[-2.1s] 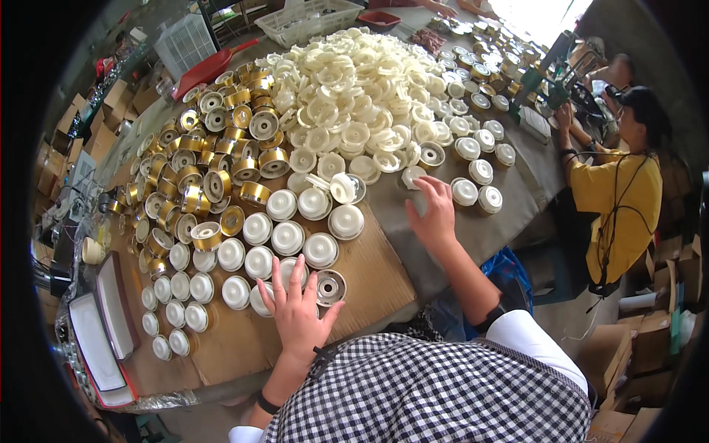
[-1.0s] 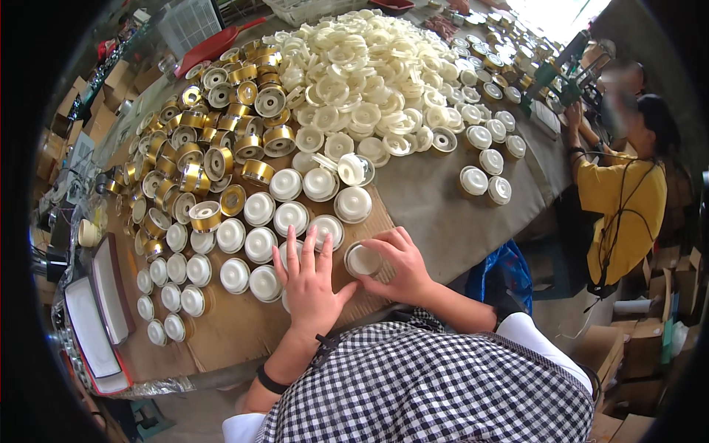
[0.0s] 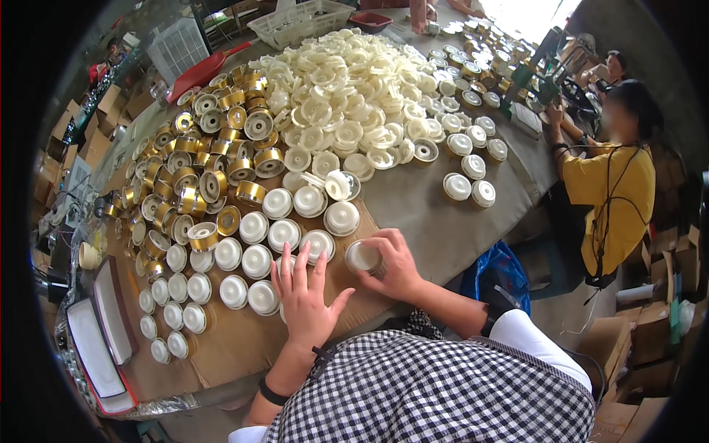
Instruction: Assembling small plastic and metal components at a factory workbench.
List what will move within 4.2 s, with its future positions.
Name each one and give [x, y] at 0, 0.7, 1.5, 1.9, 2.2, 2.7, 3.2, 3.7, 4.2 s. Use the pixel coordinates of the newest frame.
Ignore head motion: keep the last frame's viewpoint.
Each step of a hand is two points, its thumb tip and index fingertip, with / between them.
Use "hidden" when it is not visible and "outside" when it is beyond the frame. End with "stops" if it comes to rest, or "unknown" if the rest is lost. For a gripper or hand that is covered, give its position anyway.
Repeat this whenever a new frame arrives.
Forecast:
white plastic insert: [362, 256] [444, 191] stops
gold metal cap: [364, 260] [444, 195] stops
white plastic insert: [337, 185] [337, 185] [349, 183] [351, 184] hidden hidden hidden hidden hidden
left hand: [348, 293]/[324, 252] [333, 286]/[316, 260] [335, 286]/[326, 264] [336, 286]/[326, 265] [336, 287]/[326, 263] [324, 316]/[274, 266] [315, 319]/[266, 271] [318, 317]/[272, 267] [324, 316]/[283, 268]
right hand: [361, 272]/[366, 243] [436, 197]/[448, 175] [353, 197]/[350, 174] [354, 196]/[354, 173] [336, 213]/[333, 180] [348, 266]/[342, 207] [351, 269]/[343, 214] [352, 274]/[343, 223] [358, 276]/[346, 233]

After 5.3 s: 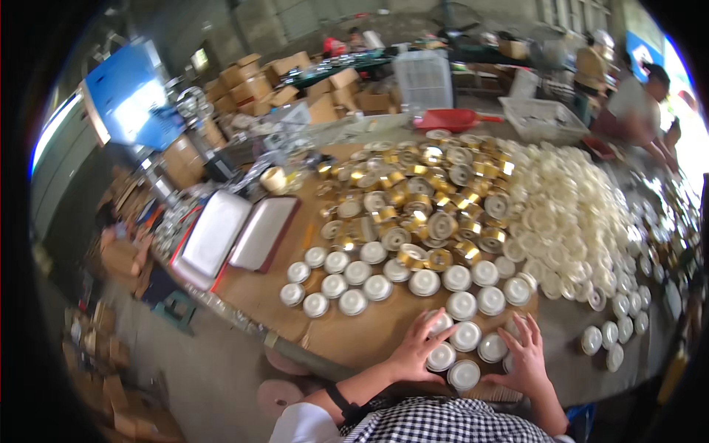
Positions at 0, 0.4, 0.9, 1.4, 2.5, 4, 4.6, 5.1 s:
batch of white-topped caps: [470, 343] [482, 346] [504, 351] [523, 354] [569, 354] [601, 325] stops
left hand: [442, 380]/[456, 325] [449, 378]/[460, 328] [468, 381]/[489, 329] [488, 382]/[513, 328] [535, 378]/[559, 328] [575, 364]/[595, 315] [565, 371]/[589, 320] [470, 361]/[477, 325]

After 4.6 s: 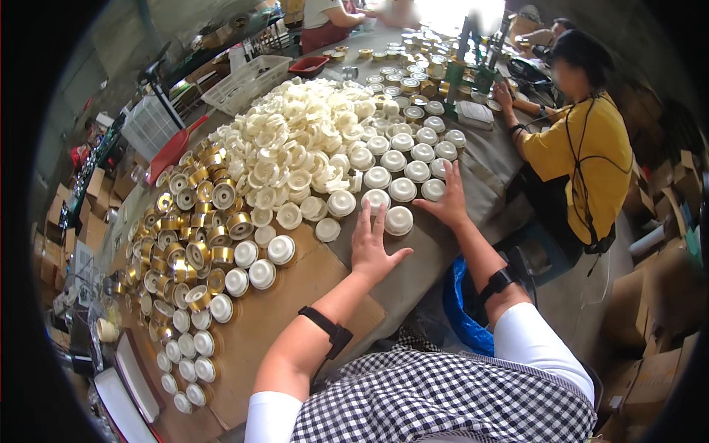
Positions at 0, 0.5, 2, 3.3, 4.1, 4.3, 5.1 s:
batch of white-topped caps: [188, 370] [188, 370] [193, 369] [224, 361] [248, 338] [259, 327] [319, 290]
left hand: [409, 252]/[381, 202] [310, 330]/[282, 302] [151, 376]/[160, 360] [176, 356]/[180, 342] [211, 337]/[207, 333] [216, 333]/[213, 327] [284, 291]/[266, 284]
right hand: [415, 204]/[447, 161] [396, 209]/[397, 191] [320, 245]/[310, 226] [300, 363]/[267, 312] [302, 364]/[279, 312] [305, 353]/[291, 298] [336, 324]/[354, 267]

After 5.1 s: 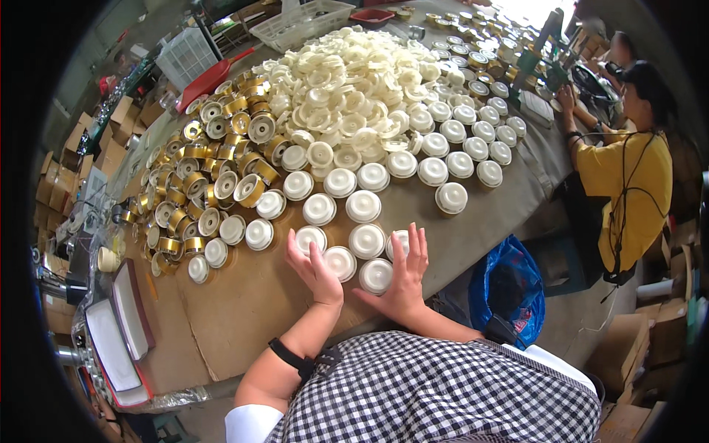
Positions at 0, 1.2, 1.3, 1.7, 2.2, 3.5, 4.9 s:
batch of white-topped caps: [357, 253] [400, 212] [405, 208] [410, 197] [416, 179] [405, 178] [405, 178]
batch of white-topped caps: [233, 233] [233, 233] [233, 233] [233, 233] [233, 233] [238, 236] [322, 224]
left hand: [310, 244]/[291, 232] [339, 205]/[311, 190] [343, 200]/[312, 185] [356, 184]/[319, 172] [367, 173]/[330, 159] [192, 270]/[178, 270] [297, 215]/[286, 196]
right hand: [358, 289]/[394, 234] [421, 238]/[471, 184] [423, 230]/[475, 179] [426, 216]/[478, 168] [426, 197]/[474, 153] [352, 250]/[355, 201] [332, 267]/[320, 222]

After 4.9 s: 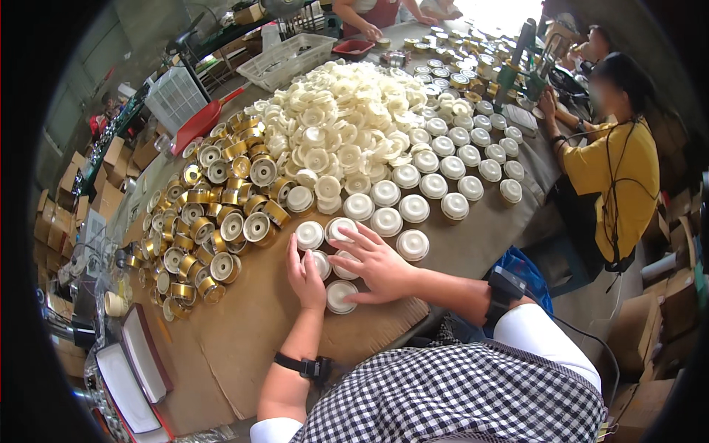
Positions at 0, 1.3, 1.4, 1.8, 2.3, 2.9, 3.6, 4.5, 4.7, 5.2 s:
batch of white-topped caps: [330, 259] [395, 243] [394, 242] [396, 244] [385, 228] stops
white-topped gold cap: [511, 190] [511, 190] [511, 190] [511, 191] [479, 203] [494, 172] hidden hidden hidden hidden
handful of white plastic inserts: hidden [466, 108] [466, 108] [466, 108] [466, 108] [454, 106] [444, 78] hidden hidden hidden
left hand: [306, 253]/[293, 236] [399, 269]/[360, 232] [395, 265]/[359, 228] [422, 296]/[432, 265] [433, 273]/[454, 249] [437, 269]/[453, 244] [443, 276]/[453, 251] stops
right hand: [348, 299]/[331, 258] [411, 278]/[441, 216] [410, 278]/[440, 216] [490, 198]/[522, 183] [468, 204]/[495, 189] [453, 121]/[462, 93] [440, 87]/[450, 80] [417, 125]/[431, 107] [418, 126]/[424, 114] [414, 113]/[427, 116]

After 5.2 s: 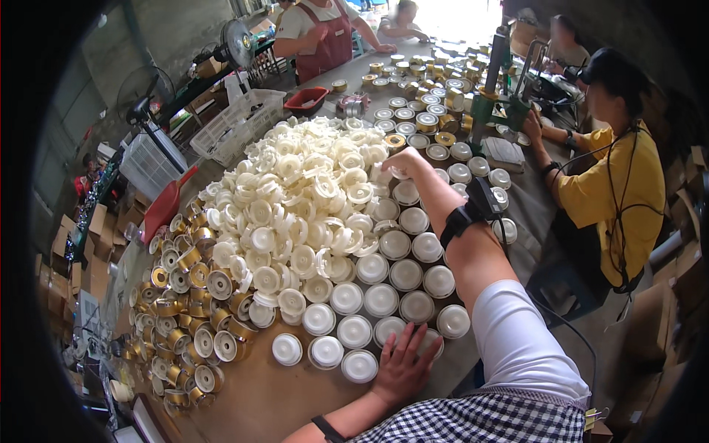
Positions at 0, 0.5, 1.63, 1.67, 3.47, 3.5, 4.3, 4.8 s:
handful of white plastic inserts: [384, 172] [325, 165] hidden hidden hidden hidden hidden hidden
left hand: [428, 363]/[437, 336] [425, 360]/[437, 336] [422, 355]/[435, 332] [422, 355]/[435, 332] [421, 347]/[429, 322] [420, 347]/[428, 322] [425, 350]/[432, 324] [427, 350]/[436, 326]
right hand: [380, 171]/[396, 169] [318, 156]/[327, 149] [465, 217]/[474, 192] [458, 212]/[466, 185] [440, 316]/[463, 282] [438, 314]/[462, 281] [436, 294]/[458, 265] [441, 287]/[459, 260]

